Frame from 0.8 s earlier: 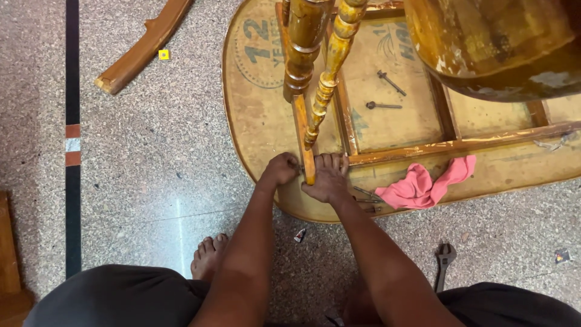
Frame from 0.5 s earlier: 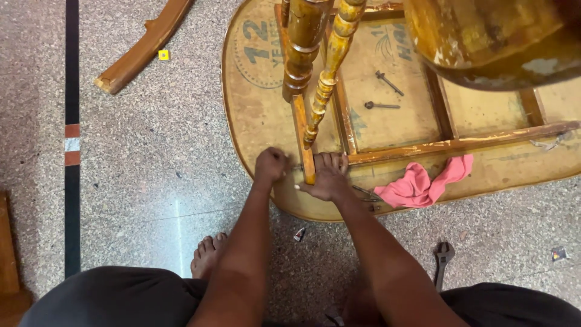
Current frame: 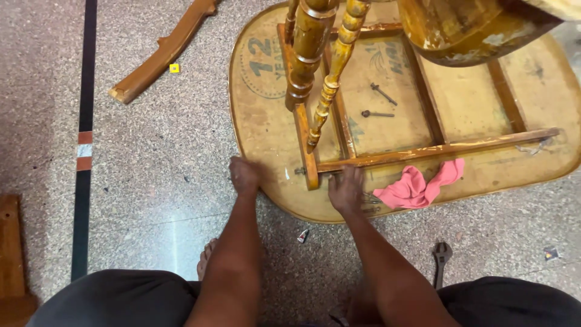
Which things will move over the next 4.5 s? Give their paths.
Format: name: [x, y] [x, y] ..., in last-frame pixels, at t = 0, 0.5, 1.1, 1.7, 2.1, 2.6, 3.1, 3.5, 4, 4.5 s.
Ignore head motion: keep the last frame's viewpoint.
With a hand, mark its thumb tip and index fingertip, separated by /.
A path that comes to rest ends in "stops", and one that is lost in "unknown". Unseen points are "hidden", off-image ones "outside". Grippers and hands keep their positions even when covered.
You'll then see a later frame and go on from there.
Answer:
wooden table with turned legs: [385, 128] [395, 129] [399, 128] [396, 123] [395, 124] [396, 124] [399, 124] [404, 122] stops
left hand: [255, 162]/[242, 163] [259, 165]/[251, 172] [250, 154]/[243, 165] [246, 151]/[242, 164] [248, 154]/[243, 166] [253, 164]/[247, 173] [263, 170]/[259, 176] [271, 174]/[267, 180] [281, 170]/[276, 176] [325, 165]/[318, 177]
right hand: [332, 176]/[344, 165] [405, 194]/[413, 205] [310, 196]/[317, 192] [268, 199]/[269, 198] [272, 198]/[275, 200] [291, 191]/[291, 194] [295, 203]/[299, 204] [290, 204]/[294, 205] [373, 193]/[384, 187] [334, 177]/[335, 177]

